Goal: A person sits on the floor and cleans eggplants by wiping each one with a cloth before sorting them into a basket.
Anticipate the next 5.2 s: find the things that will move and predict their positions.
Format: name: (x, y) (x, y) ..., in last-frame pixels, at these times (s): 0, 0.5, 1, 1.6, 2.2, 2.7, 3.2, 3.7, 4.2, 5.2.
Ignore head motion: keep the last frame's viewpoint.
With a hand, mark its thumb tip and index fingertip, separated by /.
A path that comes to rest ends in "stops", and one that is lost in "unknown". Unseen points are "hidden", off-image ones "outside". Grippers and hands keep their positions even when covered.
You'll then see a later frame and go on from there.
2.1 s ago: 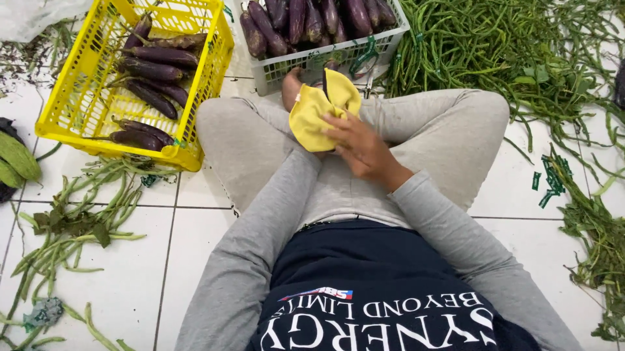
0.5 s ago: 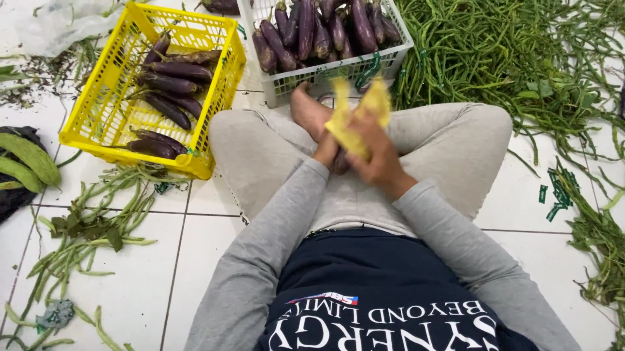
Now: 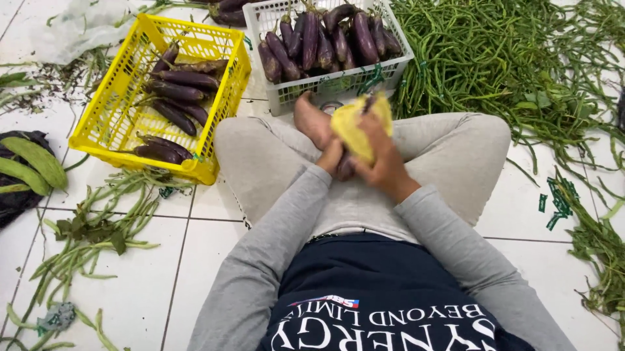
long purple eggplant: (355, 140) (364, 145) (369, 139) (363, 144) (363, 131) (358, 124) (362, 129) (372, 142) (378, 151) (350, 132)
yellow cloth: (360, 125) (369, 124) (363, 129) (348, 128) (342, 148) (334, 157) (340, 144) (373, 112) (381, 118) (331, 153)
left hand: (342, 149)/(343, 164) (361, 138)/(365, 132) (368, 135)/(370, 134) (364, 135)/(366, 128) (327, 164)/(335, 160) (363, 137)/(372, 136) (357, 142)/(365, 141) (368, 139)/(364, 116) (379, 144)/(375, 122) (354, 118)/(324, 97)
right hand: (348, 161)/(354, 124) (361, 145)/(364, 118) (371, 139)/(366, 124) (360, 141)/(353, 117) (346, 171)/(339, 131) (334, 196)/(323, 166) (340, 182)/(328, 157) (382, 121)/(390, 92) (391, 121)/(396, 92) (336, 174)/(320, 162)

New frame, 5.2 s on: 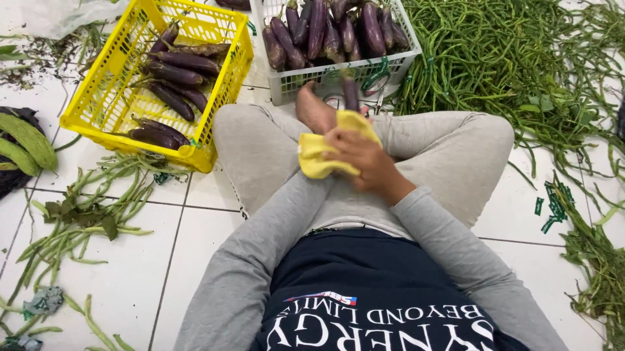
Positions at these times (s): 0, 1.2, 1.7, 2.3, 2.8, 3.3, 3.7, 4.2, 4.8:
long purple eggplant: (353, 125) (367, 133) (360, 124) (320, 115) (338, 111) (352, 119) (356, 128) (352, 118) (356, 132)
yellow cloth: (334, 146) (368, 113) (361, 128) (335, 140) (390, 123) (371, 117) (371, 110) (396, 105) (361, 116)
left hand: (358, 111)/(327, 87) (358, 114)/(362, 107) (322, 97)/(329, 94) (306, 108)/(325, 97) (327, 104)/(346, 99) (343, 110)/(343, 100) (352, 111)/(354, 107) (344, 106)/(347, 103) (348, 122)/(354, 123)
right hand: (338, 169)/(322, 156) (372, 126)/(376, 108) (361, 130)/(360, 131) (344, 142)/(341, 138) (434, 109)/(401, 101) (368, 129)/(368, 114) (374, 122)/(385, 109) (409, 120)/(413, 99) (369, 130)/(372, 113)

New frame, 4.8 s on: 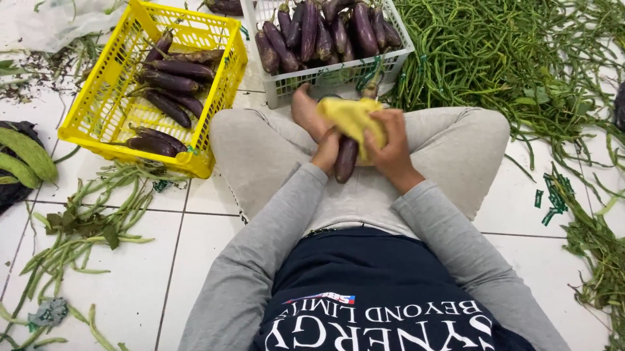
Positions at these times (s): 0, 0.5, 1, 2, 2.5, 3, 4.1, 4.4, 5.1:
long purple eggplant: (353, 136) (352, 134) (341, 124) (346, 129) (338, 127) (340, 128) (345, 128) (362, 148) (364, 150)
yellow cloth: (355, 121) (356, 118) (341, 132) (347, 125) (345, 131) (345, 131) (337, 131) (379, 108) (377, 111)
left hand: (344, 126)/(351, 127) (345, 118)/(350, 118) (336, 110)/(341, 112) (318, 94)/(314, 89) (329, 110)/(325, 105) (335, 116)/(336, 113) (353, 123)/(353, 118) (366, 126)/(371, 125) (362, 129)/(369, 129)
right hand: (364, 134)/(367, 117) (362, 134)/(370, 117) (349, 151)/(354, 131) (355, 144)/(362, 128) (352, 143)/(352, 133) (353, 141)/(355, 129) (347, 150)/(352, 137) (380, 122)/(388, 110) (374, 128)/(385, 118)

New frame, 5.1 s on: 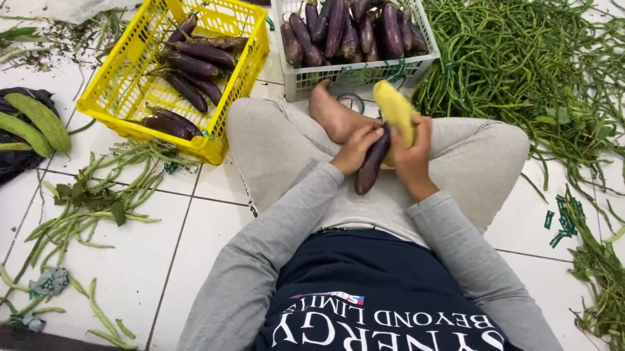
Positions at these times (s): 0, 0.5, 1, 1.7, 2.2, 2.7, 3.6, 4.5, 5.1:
long purple eggplant: (377, 152) (379, 149) (375, 149) (383, 148) (375, 153) (372, 142) (359, 132) (365, 128) (356, 127)
yellow cloth: (395, 113) (398, 114) (392, 112) (406, 108) (394, 107) (390, 106) (347, 137) (409, 106) (400, 121)
left hand: (378, 131)/(384, 131) (376, 127)/(385, 133) (372, 127)/(380, 127) (379, 130)/(386, 131) (375, 133)/(384, 131) (348, 94)/(346, 90) (370, 112)/(372, 111) (394, 141)/(385, 119) (380, 125)/(380, 117)
right hand: (391, 131)/(403, 121) (401, 122)/(408, 119) (391, 124)/(404, 119) (400, 117)/(414, 114) (394, 126)/(405, 122) (391, 121)/(404, 117) (359, 157)/(363, 145) (439, 119)/(422, 108) (413, 119)/(409, 131)

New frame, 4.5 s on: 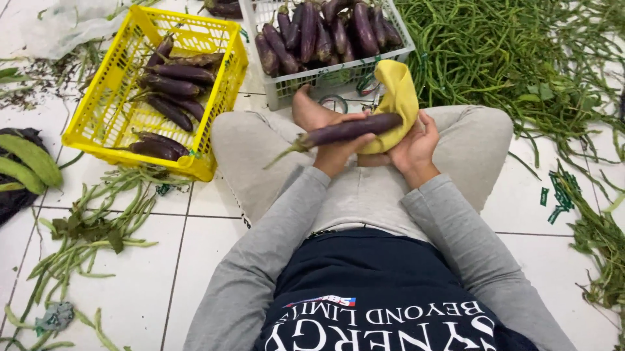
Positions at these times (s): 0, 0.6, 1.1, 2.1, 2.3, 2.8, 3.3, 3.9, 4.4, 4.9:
long purple eggplant: (350, 130) (342, 130) (337, 126) (341, 126) (347, 132) (353, 139) (362, 157) (346, 120) (354, 138) (343, 125)
yellow cloth: (394, 102) (383, 119) (378, 119) (380, 121) (377, 125) (388, 132) (380, 139) (386, 118) (359, 105) (339, 132)
left hand: (380, 140)/(368, 119) (364, 126)/(365, 117) (362, 125)/(364, 114) (366, 132)/(363, 119) (371, 139)/(360, 127) (386, 145)/(378, 125) (380, 163)/(381, 142) (327, 101)/(335, 102) (345, 119)/(333, 107) (334, 112)/(324, 103)
right hand: (424, 113)/(406, 103) (396, 116)/(394, 128) (392, 120)/(392, 125) (392, 122)/(392, 124) (388, 121)/(386, 123) (405, 114)/(396, 119) (391, 123)/(384, 132) (397, 118)/(392, 112) (360, 139)/(369, 106) (352, 153)/(351, 128)

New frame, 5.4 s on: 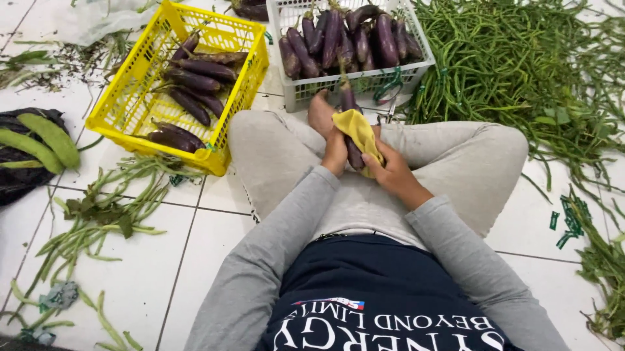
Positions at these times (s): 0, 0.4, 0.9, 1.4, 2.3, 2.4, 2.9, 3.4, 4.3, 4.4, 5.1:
long purple eggplant: (352, 127) (387, 144) (377, 148) (375, 146) (387, 142) (380, 144) (380, 136) (386, 145) (375, 139) (389, 155) (385, 154)
yellow cloth: (358, 135) (412, 115) (388, 126) (380, 126) (417, 116) (397, 115) (370, 137) (380, 134) (363, 144) (394, 121) (402, 121)
left hand: (347, 120)/(355, 116) (378, 137)/(389, 136) (370, 132)/(380, 136) (368, 124)/(349, 110) (385, 128)/(387, 124) (375, 127)/(377, 124) (376, 139)/(380, 136) (378, 143)/(387, 152) (373, 141)/(382, 147) (378, 143)/(389, 146) (379, 142)/(386, 134)
right hand: (365, 157)/(367, 134) (406, 134)/(408, 122) (393, 136)/(401, 116) (390, 142)/(396, 121) (425, 125)/(433, 126) (397, 138)/(406, 127) (383, 143)/(392, 134) (386, 143)/(398, 135) (384, 150)/(390, 138) (406, 134)/(411, 127) (400, 134)/(406, 129)

